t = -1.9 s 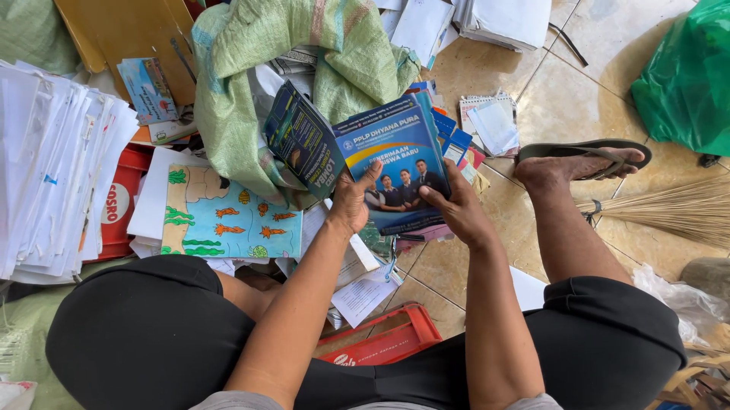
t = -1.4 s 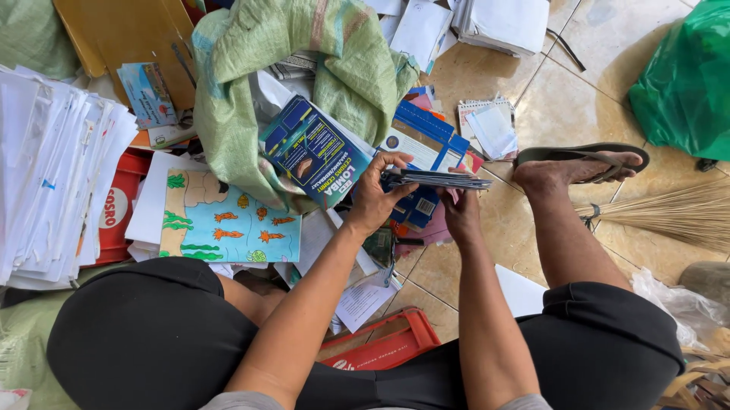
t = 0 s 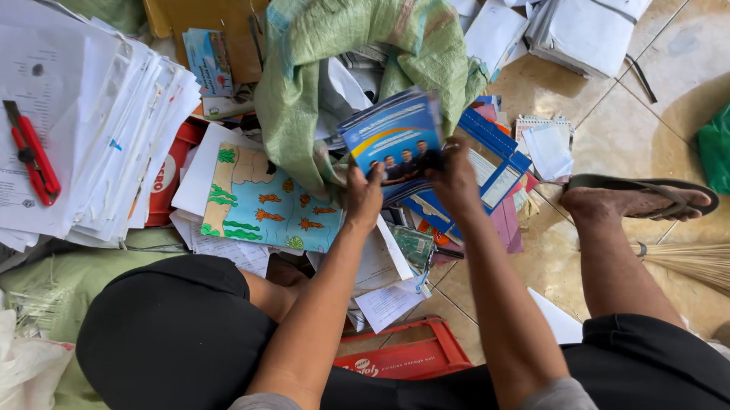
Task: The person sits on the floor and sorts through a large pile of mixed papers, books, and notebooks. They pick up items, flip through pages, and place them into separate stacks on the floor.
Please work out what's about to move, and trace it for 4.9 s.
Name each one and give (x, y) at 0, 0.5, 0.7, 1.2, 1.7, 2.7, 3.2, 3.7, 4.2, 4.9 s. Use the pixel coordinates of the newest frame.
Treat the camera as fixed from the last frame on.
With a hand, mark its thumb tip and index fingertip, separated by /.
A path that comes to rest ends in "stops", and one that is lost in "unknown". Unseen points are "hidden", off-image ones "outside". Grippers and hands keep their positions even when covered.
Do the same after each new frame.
stack of blue college brochures: (395, 142) (486, 188) (471, 177) (480, 151) (469, 167) (597, 148) (574, 149) (574, 149) hidden hidden
flattened blue carton: (477, 173) (477, 173) (477, 173) (477, 173) (477, 173) (484, 183) (480, 187) (506, 157) (582, 138) (554, 132)
flattened orange Superstar box: hidden hidden hidden hidden hidden hidden (503, 136) (445, 207) (460, 180) (460, 180)
left hand: (382, 162)/(375, 154) (468, 192)/(458, 177) (455, 185)/(451, 179) (450, 164)/(450, 151) (418, 150)/(417, 141) (430, 210)/(415, 185) (428, 215)/(416, 197) (457, 208)/(449, 195) (432, 217)/(416, 190) (432, 209)/(413, 188)
right hand: (430, 168)/(446, 142) (488, 201)/(499, 189) (492, 198)/(503, 186) (497, 194)/(509, 175) (494, 190)/(495, 177) (610, 178)/(613, 175) (496, 196)/(535, 173) (559, 196)/(565, 179) (626, 183)/(651, 172) (467, 203)/(480, 197)

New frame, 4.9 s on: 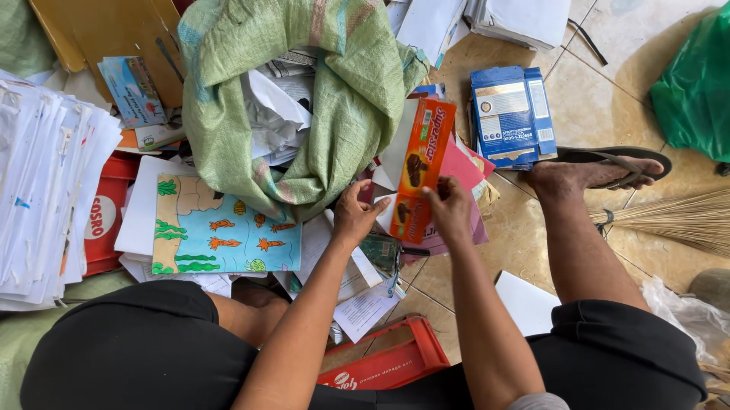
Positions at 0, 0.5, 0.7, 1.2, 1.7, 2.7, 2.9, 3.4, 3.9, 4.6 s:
flattened blue carton: (511, 116) (511, 116) (511, 116) (511, 116) (511, 116) (498, 93) (490, 96) (519, 85) (406, 172) (432, 151)
flattened orange Superstar box: (417, 166) (564, 100) (554, 96) (502, 118) (505, 121) (508, 125) (511, 126) (540, 108) (440, 179) (472, 165)
pinkish-red card sheet: (459, 171) (424, 179) (431, 171) (437, 173) (385, 149) (406, 144) (395, 165) (397, 180) (377, 194) (400, 182)
pile of purple folder and flattened cardboard: (445, 199) (445, 199) (445, 199) (445, 199) (445, 199) (445, 199) (445, 199) (445, 199) (445, 199) (450, 169)
left hand: (389, 202)/(368, 183) (382, 207)/(364, 188) (379, 207)/(371, 198) (367, 201)/(367, 195) (367, 203)/(366, 195) (393, 177)/(382, 163) (383, 192)/(373, 172) (387, 202)/(367, 199) (357, 179)/(344, 174) (419, 190)/(388, 166)
right hand: (423, 190)/(436, 181) (599, 109)/(597, 106) (589, 95)/(588, 89) (495, 132)/(543, 116) (500, 135)/(544, 122) (504, 134)/(539, 130) (509, 136)/(531, 132) (539, 124)/(563, 107) (443, 195)/(467, 176) (468, 184)/(499, 146)

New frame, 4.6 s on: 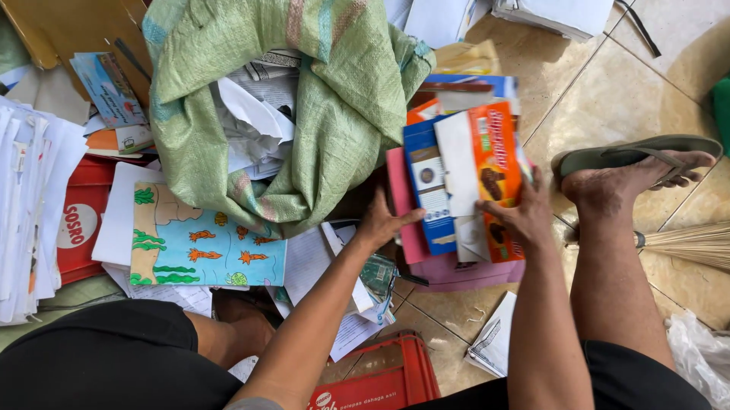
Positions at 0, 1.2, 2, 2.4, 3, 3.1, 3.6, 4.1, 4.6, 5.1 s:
flattened blue carton: (433, 186) (421, 189) (422, 194) (419, 187) (450, 181) (469, 178) (500, 163) (536, 179) stops
flattened orange Superstar box: (485, 182) (472, 207) (463, 217) (462, 190) (499, 185) (519, 181) (551, 174) (531, 171) stops
pinkish-red card sheet: (403, 203) (387, 204) (396, 204) (398, 173) (429, 177) (449, 170) (477, 160) hidden hidden hidden
pile of purple folder and flattened cardboard: (459, 188) (446, 198) (453, 199) (451, 188) (480, 179) (499, 177) (530, 164) (521, 166) stops
green woven sack of papers: (279, 114) (279, 114) (279, 114) (279, 114) (279, 114) (279, 114) (292, 93) (270, 93) (277, 113) (277, 113)
worn booklet with green cover: (376, 279) (376, 279) (376, 279) (376, 279) (376, 279) (376, 279) (376, 279) (376, 279) (361, 275) (344, 288)
left hand: (421, 215)/(392, 181) (417, 177)/(376, 145) (415, 173)/(404, 166) (416, 174)/(404, 164) (454, 184)/(444, 184) (472, 184)/(456, 177) (434, 162)/(412, 100) (351, 169)/(327, 124) (379, 238)/(379, 221) (343, 316)/(328, 258)
right hand: (477, 207)/(516, 164) (491, 165)/(492, 148) (545, 203)/(544, 200) (539, 275)/(492, 240) (508, 171)/(563, 154) (531, 166)/(584, 151) (456, 190)/(513, 129) (464, 193)/(501, 129) (453, 183)/(493, 126) (362, 291)/(365, 253)

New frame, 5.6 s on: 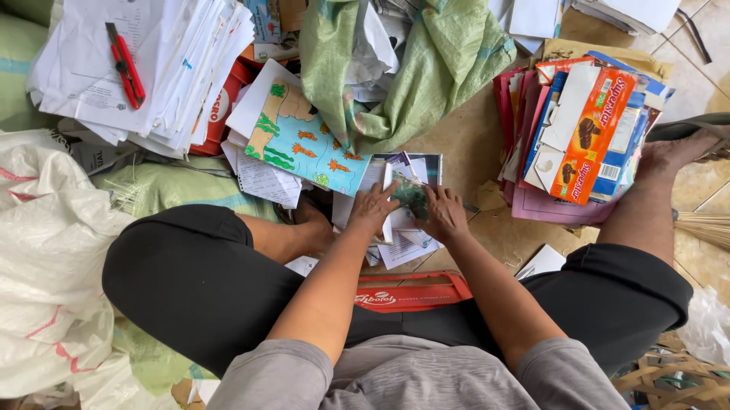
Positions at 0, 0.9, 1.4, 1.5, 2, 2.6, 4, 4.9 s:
worn booklet with green cover: (408, 197) (412, 189) (417, 186) (414, 179) (421, 194) (421, 183) (427, 166) (443, 175)
left hand: (377, 227)/(399, 203) (398, 178)/(404, 195) (405, 182)/(412, 173) (405, 178)/(407, 172) (410, 192)/(409, 171) (403, 168)/(402, 161) (396, 152)/(406, 151) (419, 148)/(430, 144)
right hand: (416, 225)/(425, 186) (419, 235)/(422, 223) (428, 222)/(433, 206) (434, 214)/(440, 199) (449, 229)/(438, 193) (450, 211)/(464, 198) (385, 236)/(415, 182) (456, 204)/(478, 177)

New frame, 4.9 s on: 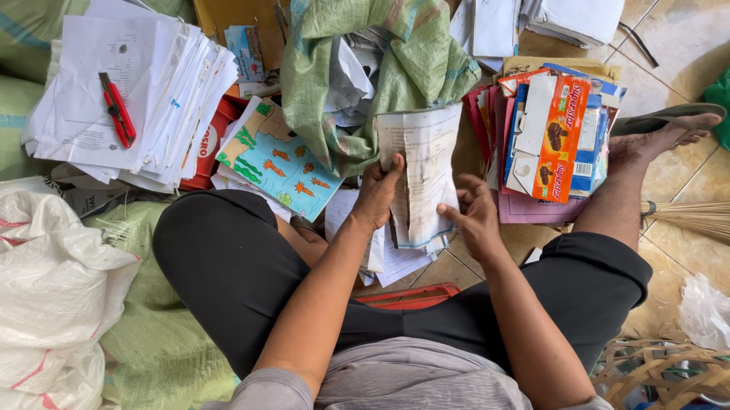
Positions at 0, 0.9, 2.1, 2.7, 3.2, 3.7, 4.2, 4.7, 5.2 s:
worn booklet with green cover: (419, 174) (422, 169) (438, 179) (437, 180) (441, 181) (448, 179) (457, 164) (439, 171) (447, 170)
left hand: (398, 156)/(409, 153) (413, 167)/(410, 150) (439, 171)/(429, 150) (434, 172)/(443, 173) (428, 173)/(443, 178) (441, 207)/(444, 175) (427, 173)/(399, 156) (422, 172)/(415, 152) (437, 192)/(434, 154)
right hand: (439, 206)/(457, 179) (440, 207)/(447, 173) (445, 209)/(443, 193) (432, 217)/(446, 184) (449, 207)/(447, 184) (473, 195)/(478, 182) (490, 192)/(495, 174) (479, 198)/(480, 184) (469, 206)/(479, 188)

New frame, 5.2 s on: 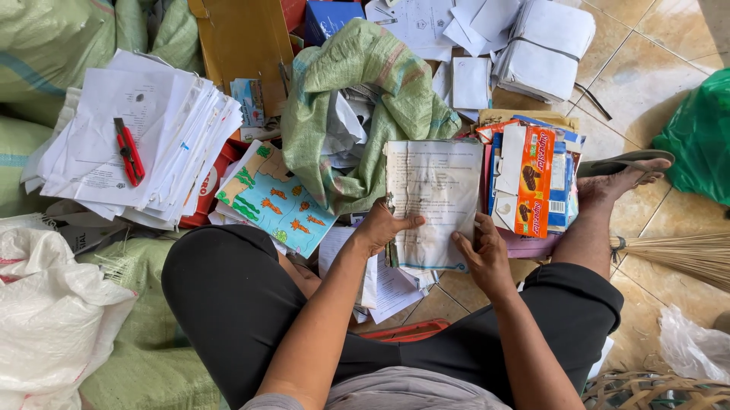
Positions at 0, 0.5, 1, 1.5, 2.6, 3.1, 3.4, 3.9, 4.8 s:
worn booklet with green cover: (432, 204) (431, 199) (444, 203) (441, 194) (424, 215) (420, 199) (417, 199) (413, 192) (439, 211)
left hand: (425, 223)/(420, 190) (421, 212)/(417, 192) (427, 213)/(420, 186) (436, 216)/(378, 166) (405, 194)/(425, 207) (397, 193)/(415, 185) (399, 197)/(418, 185) (386, 193)/(401, 182) (417, 206)/(446, 222)
right hand: (454, 236)/(462, 220) (452, 232)/(458, 215) (463, 224)/(468, 220) (460, 221)/(469, 198) (429, 250)/(424, 235) (411, 243)/(416, 225) (413, 249)/(421, 240) (412, 247)/(423, 223) (447, 246)/(445, 240)

